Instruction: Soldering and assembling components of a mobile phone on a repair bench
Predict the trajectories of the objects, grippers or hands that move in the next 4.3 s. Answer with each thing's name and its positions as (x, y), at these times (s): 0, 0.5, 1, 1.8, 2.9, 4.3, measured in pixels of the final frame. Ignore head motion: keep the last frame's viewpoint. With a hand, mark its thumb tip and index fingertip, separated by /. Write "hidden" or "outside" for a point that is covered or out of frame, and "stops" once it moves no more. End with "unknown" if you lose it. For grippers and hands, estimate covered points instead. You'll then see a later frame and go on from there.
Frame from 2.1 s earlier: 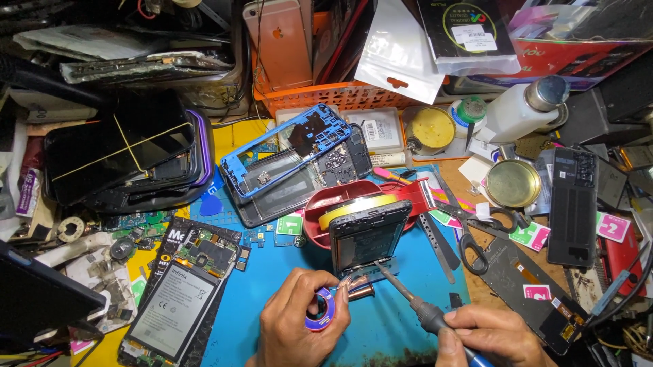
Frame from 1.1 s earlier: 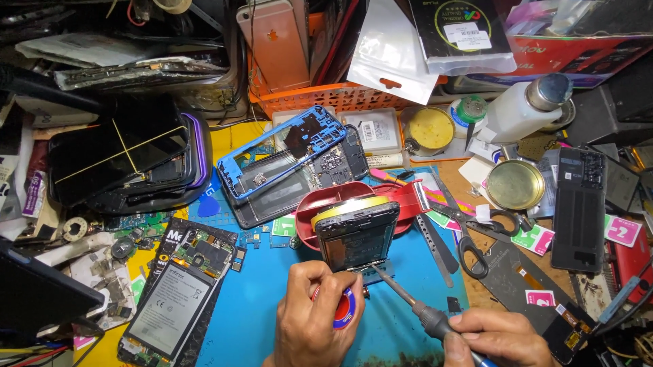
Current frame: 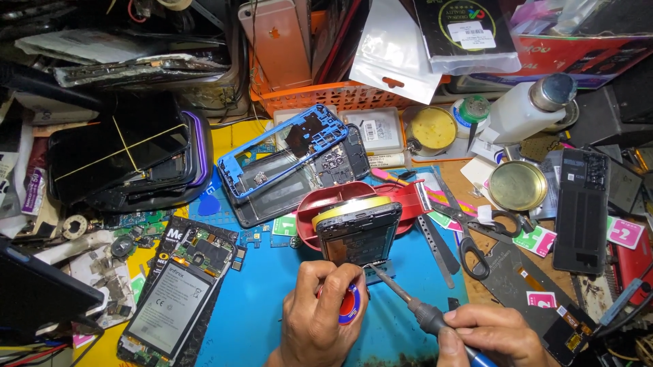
blue-handled soldering iron: (428, 317) (432, 320) (428, 318) (439, 321) (437, 326) (436, 329)
purple solder wire spool: (346, 304) (333, 312) (289, 301) (293, 297) (293, 297) hidden
left hand: (369, 283)/(355, 267) (361, 294)/(344, 276) (312, 288)/(297, 283) (325, 268)/(300, 226) (350, 268)/(328, 264) (351, 271)/(330, 260)
right hand: (455, 348)/(456, 328) (445, 338)/(454, 326) (448, 342)/(455, 325) (459, 329)/(475, 332) (456, 344)/(471, 339) outside/(464, 331)

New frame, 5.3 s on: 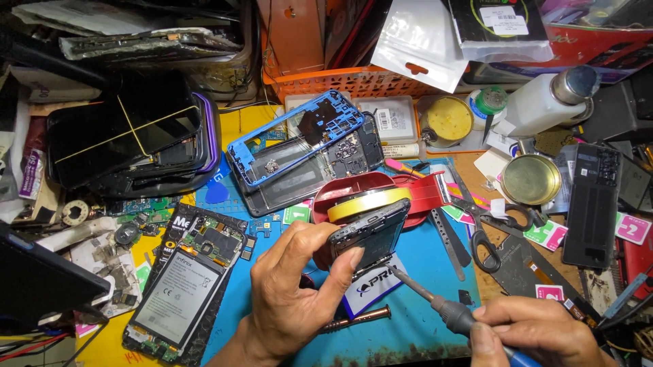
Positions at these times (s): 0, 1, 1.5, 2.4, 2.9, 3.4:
blue-handled soldering iron: (454, 315) (431, 307) (441, 312) (442, 310) (438, 307) (453, 315)
right hand: (506, 335)/(503, 319) (439, 317)/(452, 338) (485, 363)/(467, 329) outside/(467, 323) (468, 343)/(455, 334) outside/(485, 338)

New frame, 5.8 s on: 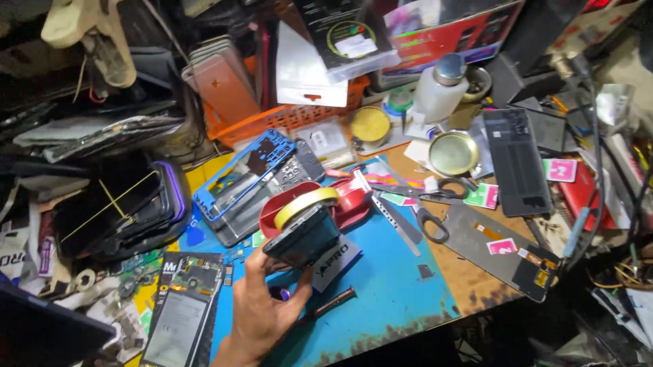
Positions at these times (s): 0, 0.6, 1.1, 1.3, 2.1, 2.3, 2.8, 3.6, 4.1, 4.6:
blue-handled soldering iron: hidden (387, 283) (395, 288) (390, 283) (368, 261) (361, 258) stops
left hand: (308, 279)/(270, 238) (300, 263)/(285, 242) (298, 261)/(288, 240) (298, 260)/(286, 239) (293, 259)/(282, 235) stops

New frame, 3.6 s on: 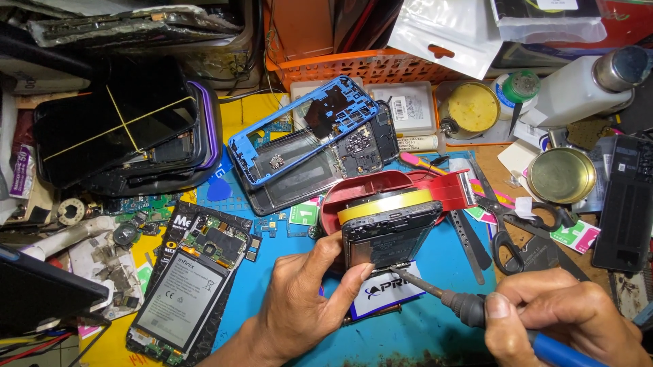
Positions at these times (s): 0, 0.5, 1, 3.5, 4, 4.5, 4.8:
blue-handled soldering iron: (467, 308) (471, 307) (474, 308) outside hidden hidden hidden
right hand: (498, 295)/(525, 313) (492, 303)/(517, 327) (504, 303)/(533, 325) outside unknown

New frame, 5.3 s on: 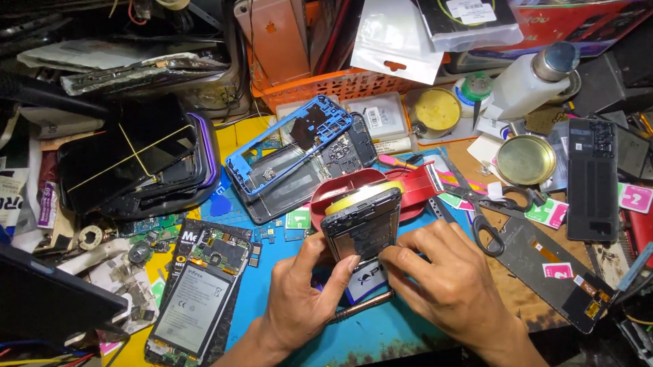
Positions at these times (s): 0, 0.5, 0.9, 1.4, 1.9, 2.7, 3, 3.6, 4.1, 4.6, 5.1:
opened black smartphone: (363, 226) (364, 225) (359, 228) (347, 227) (359, 228) stops
long metal tweezers: (438, 209) (438, 209) (438, 209) (444, 220) (447, 224) (525, 275) (496, 248) (519, 313) (471, 283) (461, 284) (459, 304)
left hand: (353, 263)/(344, 235) (353, 261)/(342, 233) (353, 264)/(342, 240) (350, 261)/(332, 243) (354, 263)/(339, 243) (354, 261)/(342, 232) stops
right hand: (383, 258)/(386, 253) (393, 266)/(396, 261) (471, 249)/(472, 238) (460, 233)/(471, 219) (441, 225)/(449, 204) (520, 321)/(537, 273) (522, 299)/(518, 271) (509, 300)/(487, 300) (409, 275)/(436, 261) (409, 272)/(421, 265) (407, 281)/(417, 272)

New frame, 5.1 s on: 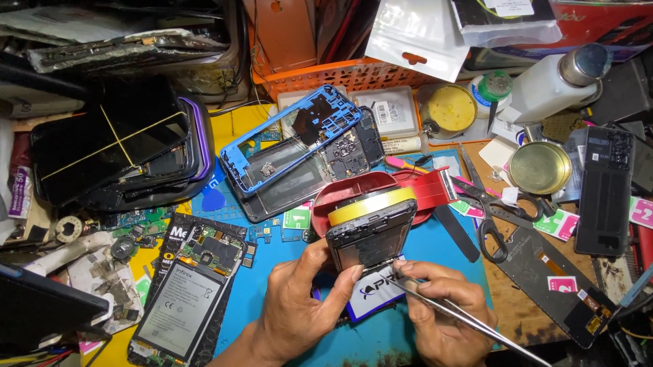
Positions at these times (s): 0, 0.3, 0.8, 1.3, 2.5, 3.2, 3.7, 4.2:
long metal tweezers: (466, 320) (456, 326) (457, 320) (461, 317) (465, 309) (462, 309) (460, 314) (447, 314)
right hand: (416, 297)/(427, 288) (401, 297)/(416, 288) (401, 292)/(415, 284) (401, 289)/(413, 282) (405, 289)/(412, 281) (403, 286)/(411, 277) (416, 291)/(434, 285) (402, 287)/(421, 293)

